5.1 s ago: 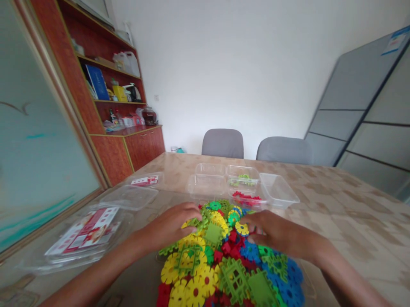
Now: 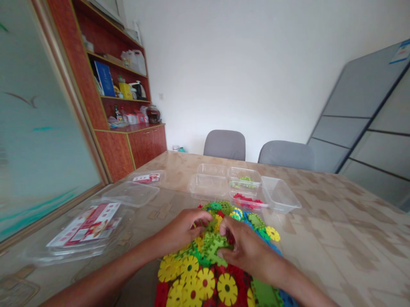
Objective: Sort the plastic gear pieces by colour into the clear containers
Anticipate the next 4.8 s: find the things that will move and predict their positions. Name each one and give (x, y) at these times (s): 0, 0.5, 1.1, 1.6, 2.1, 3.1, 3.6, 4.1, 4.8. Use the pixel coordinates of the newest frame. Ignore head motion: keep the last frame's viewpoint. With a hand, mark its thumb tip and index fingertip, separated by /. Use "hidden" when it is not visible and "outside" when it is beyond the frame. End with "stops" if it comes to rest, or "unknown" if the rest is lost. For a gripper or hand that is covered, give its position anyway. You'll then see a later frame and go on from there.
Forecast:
light green square lattice pieces: (215, 246) (233, 217) (242, 171) (236, 180) (239, 181) stops
bunch of yellow gear pieces: (227, 288) (227, 288) (227, 288) (227, 288) (227, 288) (235, 277) (220, 242) (219, 229) (225, 242)
left hand: (205, 229)/(214, 226) (202, 227)/(211, 225) (202, 226)/(210, 225) (202, 225)/(210, 226) (199, 249)/(204, 244) (173, 277)/(194, 265) (186, 270)/(189, 264) (198, 265)/(210, 259) (200, 293)/(207, 273)
right hand: (227, 253)/(225, 240) (237, 215)/(236, 203) (241, 167)/(242, 167) (237, 175)/(237, 173) (253, 232)/(247, 235) (243, 291)/(240, 284) (224, 229)/(220, 227) (223, 225)/(223, 232) (227, 248)/(221, 228)

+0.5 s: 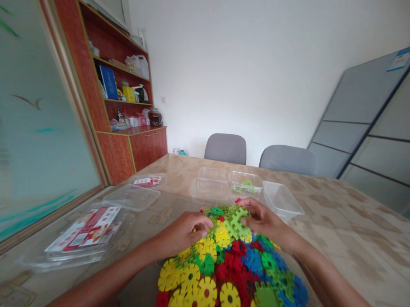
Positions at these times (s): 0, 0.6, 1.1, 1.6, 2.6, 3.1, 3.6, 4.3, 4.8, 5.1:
light green square lattice pieces: (236, 223) (243, 175) (237, 184) (242, 185) stops
bunch of yellow gear pieces: (229, 297) (229, 297) (229, 297) (229, 297) (237, 286) (222, 249) (221, 235) (227, 249) (226, 252) (221, 241)
left hand: (204, 232)/(213, 231) (204, 231)/(212, 231) (204, 231)/(211, 231) (201, 256)/(206, 251) (174, 285)/(195, 273) (187, 278)/(191, 271) (199, 273)/(212, 267) (202, 303)/(209, 282) (205, 278)/(207, 265) (206, 249)/(206, 242)
right hand: (240, 221)/(239, 208) (242, 171)/(244, 171) (238, 179)/(239, 177) (256, 239)/(250, 242) (246, 301)/(243, 294) (226, 235)/(221, 233) (225, 231)/(225, 239) (229, 255)/(223, 234) (232, 255)/(232, 249) (226, 242)/(234, 239)

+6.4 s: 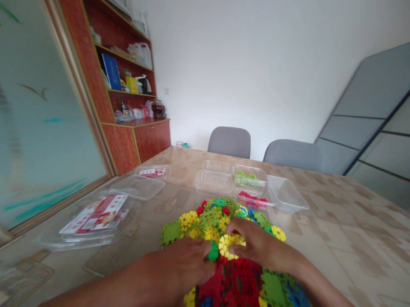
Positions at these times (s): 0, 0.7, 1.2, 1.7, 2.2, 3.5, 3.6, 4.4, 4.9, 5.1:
bunch of yellow gear pieces: (231, 246) (231, 239) (222, 226) (226, 221) (290, 190) (282, 195) stops
bunch of green gear pieces: hidden hidden hidden hidden hidden outside outside outside (246, 263) (243, 263)
bunch of blue gear pieces: hidden hidden hidden hidden hidden (218, 292) (196, 295) (194, 294) (206, 288) (210, 274)
left hand: outside/(208, 282) (189, 288)/(192, 287) (209, 228)/(206, 227) (220, 231)/(217, 218) (214, 219)/(219, 217) outside/(225, 280) (210, 283)/(221, 264) (193, 293)/(204, 269) (201, 291)/(211, 281) (204, 284)/(206, 275)
right hand: (232, 248)/(229, 238) (230, 246)/(228, 241) (227, 233)/(226, 227) (229, 225)/(230, 218) (290, 186)/(294, 188) outside/(248, 282) (258, 279)/(247, 263) outside (260, 261)/(257, 267) (260, 260)/(253, 263)

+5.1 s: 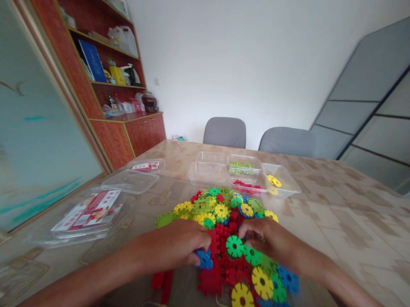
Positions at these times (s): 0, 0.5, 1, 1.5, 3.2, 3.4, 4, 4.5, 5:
bunch of green gear pieces: (235, 246) (236, 247) (237, 249) (247, 240) (262, 257) (282, 287) (271, 280) (253, 260) (252, 260)
bunch of blue gear pieces: (204, 258) (196, 259) (193, 258) (189, 265) stops
left hand: (198, 267)/(200, 259) (186, 273)/(203, 250) (190, 264)/(197, 251) (202, 226)/(212, 221) outside outside (186, 236)/(195, 226) (199, 227)/(200, 227) (199, 236)/(210, 222)
right hand: (252, 242)/(245, 246) (243, 259)/(229, 244) (243, 265)/(234, 240) (250, 244)/(250, 244) (267, 264)/(260, 267) (289, 288)/(268, 281) (287, 290)/(268, 281) (258, 267)/(245, 261) (259, 266)/(244, 260)

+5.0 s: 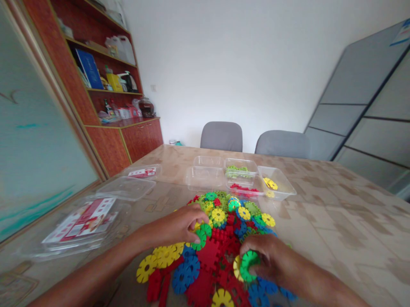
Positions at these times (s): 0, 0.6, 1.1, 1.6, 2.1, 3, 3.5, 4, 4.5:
bunch of green gear pieces: (249, 265) (247, 256) (231, 249) (234, 251) (232, 203) (210, 182) stops
left hand: (197, 242)/(208, 228) (208, 224)/(206, 222) (228, 247)/(224, 239) (224, 233)/(221, 234) (201, 197)/(200, 197) (184, 192)/(186, 193) (187, 225)/(195, 211) (195, 226)/(204, 218) (201, 223)/(204, 226)
right hand: (257, 271)/(241, 265) (249, 263)/(247, 261) (238, 241)/(235, 245) (231, 254)/(228, 248) (227, 203)/(227, 200) (232, 191)/(229, 194) (248, 231)/(246, 235) (250, 232)/(243, 238) (252, 234)/(247, 236)

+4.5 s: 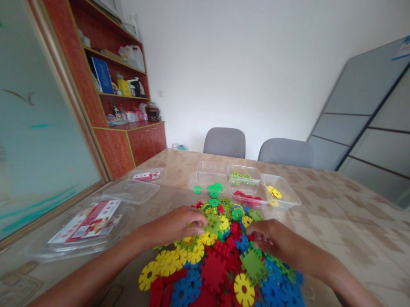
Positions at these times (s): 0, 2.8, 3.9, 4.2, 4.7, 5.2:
bunch of blue gear pieces: (186, 288) hidden (218, 249) (216, 238) (225, 247) (224, 242)
left hand: (205, 230)/(208, 234) outside (221, 261)/(221, 248) (223, 245)/(221, 238) (231, 258)/(225, 252) (230, 243)/(223, 243)
right hand: (257, 244)/(251, 246) (270, 297)/(261, 281) unknown

